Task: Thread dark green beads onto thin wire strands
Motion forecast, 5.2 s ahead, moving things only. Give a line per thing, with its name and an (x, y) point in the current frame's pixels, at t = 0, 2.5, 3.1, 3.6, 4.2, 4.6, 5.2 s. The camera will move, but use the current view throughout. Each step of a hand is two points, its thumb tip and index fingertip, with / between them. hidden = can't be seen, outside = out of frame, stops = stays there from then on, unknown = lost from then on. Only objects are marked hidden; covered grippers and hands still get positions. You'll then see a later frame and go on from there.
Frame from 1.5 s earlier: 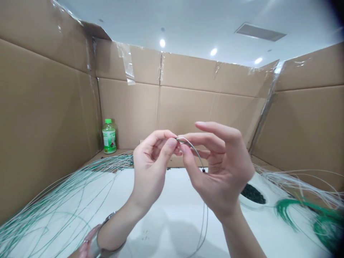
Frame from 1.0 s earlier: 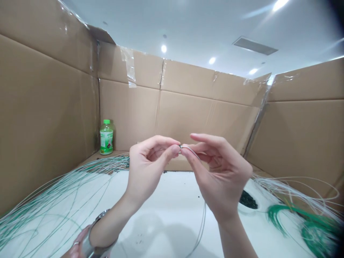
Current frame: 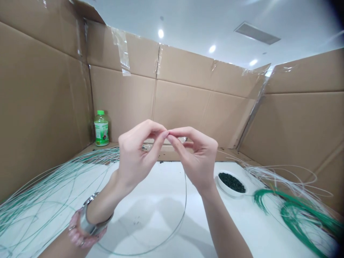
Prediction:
pair of thin green and white wire strands: (185, 208) (242, 224) (197, 218) (193, 215) (198, 217) (200, 217) (198, 215)
dark green bead: hidden hidden (180, 131) (181, 134) (184, 137) (185, 136) (181, 134)
left hand: (166, 135)/(168, 138) (202, 163)/(197, 165) (186, 129)/(181, 128) (186, 132)/(186, 133) (190, 138)/(186, 138) (186, 138)/(184, 137) (184, 137)/(184, 136)
right hand: (169, 138)/(167, 136) (221, 126)/(223, 132) (194, 133)/(192, 134) (187, 140)/(185, 139) (183, 144)/(183, 141) (188, 140)/(186, 141) (186, 140)/(186, 139)

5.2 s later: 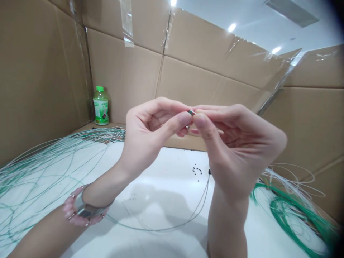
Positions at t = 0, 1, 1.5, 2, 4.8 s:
pair of thin green and white wire strands: (201, 206) (197, 209) (202, 208) (199, 211) (291, 237)
dark green bead: (190, 112) (189, 113) (190, 122) hidden hidden
left hand: (194, 115)/(193, 115) (193, 114)/(192, 116) (190, 125)/(192, 125) (184, 124)/(184, 129) unknown
right hand: (196, 119)/(197, 115) (193, 122)/(195, 118) (196, 128)/(195, 127) (191, 127)/(189, 126) (297, 108)/(288, 122)

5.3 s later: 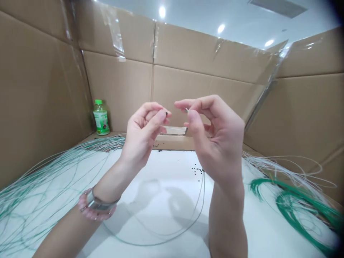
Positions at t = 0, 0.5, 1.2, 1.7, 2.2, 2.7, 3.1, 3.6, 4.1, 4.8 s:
pair of thin green and white wire strands: (199, 214) (171, 208) (174, 209) (174, 207) (171, 208) stops
dark green bead: (167, 113) (159, 114) (161, 122) (161, 119) (159, 114) (161, 117) (161, 118) (161, 119) (163, 120) (164, 119)
left hand: (170, 113)/(164, 111) (162, 113)/(154, 112) (166, 128)/(159, 116) (163, 125)/(162, 114) (161, 118)/(163, 119) (161, 121)/(165, 119) (160, 123)/(163, 119) (160, 125)/(164, 121) (162, 124)/(165, 123) (163, 123)/(164, 121)
right hand: (191, 113)/(187, 116) (165, 122)/(162, 124) (168, 128)/(163, 128) (167, 125)/(164, 125) (171, 121)/(165, 121) (171, 124)/(159, 127) (171, 123)/(161, 128) (171, 123)/(163, 129) stops

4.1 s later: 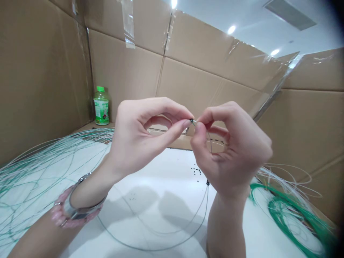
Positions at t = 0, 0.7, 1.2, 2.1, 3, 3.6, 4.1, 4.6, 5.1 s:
pair of thin green and white wire strands: (203, 219) (202, 218) (199, 216) (202, 217) (199, 215) (195, 213) (196, 214) (193, 216) (191, 213)
dark green bead: (191, 120) (191, 119) (191, 117) (192, 119) (191, 119) (189, 116) (189, 116) (186, 113) (186, 115)
left hand: (188, 124)/(194, 124) (189, 123)/(193, 121) (190, 121)/(194, 120) (191, 123)/(194, 121) (188, 123)/(193, 121) (187, 118)/(190, 118) (186, 118)/(188, 118) (184, 115)/(186, 115) (184, 118)/(187, 119)
right hand: (200, 124)/(196, 131) (200, 122)/(196, 129) (207, 123)/(205, 129) (202, 122)/(199, 131) (201, 122)/(195, 130) (194, 123)/(193, 124) (196, 120)/(190, 127) (189, 120)/(189, 122) (190, 120)/(188, 125)

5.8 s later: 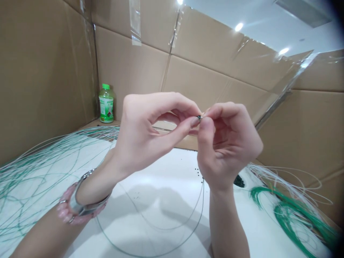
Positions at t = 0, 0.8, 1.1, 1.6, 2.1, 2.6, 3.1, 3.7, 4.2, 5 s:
pair of thin green and white wire strands: (200, 216) (196, 212) (200, 210) (213, 211) (201, 203) (207, 213) (216, 218) (215, 215) (211, 211) (213, 212)
dark green bead: (199, 117) (201, 115) (201, 113) (200, 117) (198, 116) (193, 102) (199, 109) (202, 114) (203, 120) (197, 122)
left hand: (196, 119)/(201, 122) (194, 115)/(203, 116) (196, 115)/(203, 116) (193, 119)/(205, 113) (195, 120)/(203, 115) (196, 104)/(200, 103) (202, 109)/(208, 108) (201, 114)/(208, 114) (199, 121)/(210, 119) (201, 127)/(207, 122)
right hand: (204, 119)/(200, 124) (205, 118)/(201, 124) (204, 116)/(202, 120) (204, 125)/(208, 122) (201, 124)/(204, 123) (201, 123)/(205, 119) (206, 122)/(219, 116) (210, 122)/(214, 116) (202, 124)/(207, 119) (206, 122)/(209, 121)

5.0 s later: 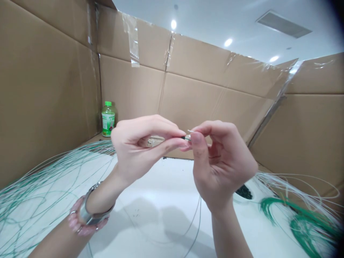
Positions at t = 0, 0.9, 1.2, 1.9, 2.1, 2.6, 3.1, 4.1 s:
pair of thin green and white wire strands: (198, 226) (206, 235) (206, 230) (196, 230) (197, 227) (196, 227) (196, 225) (190, 220)
dark green bead: (183, 137) (173, 150) (181, 142) (185, 133) (187, 134) stops
left hand: (188, 141)/(191, 138) (178, 148)/(183, 145) (167, 129)/(175, 124) (179, 135)/(184, 136) (186, 137)/(189, 135) (186, 138)/(190, 139) (186, 138)/(191, 140) (182, 141)/(185, 143)
right hand: (192, 137)/(192, 137) (178, 144)/(181, 151) (186, 135)/(185, 143) (199, 130)/(195, 138) (198, 136)/(203, 145) (198, 138)/(196, 148) (194, 140)/(193, 147) (194, 138)/(190, 143)

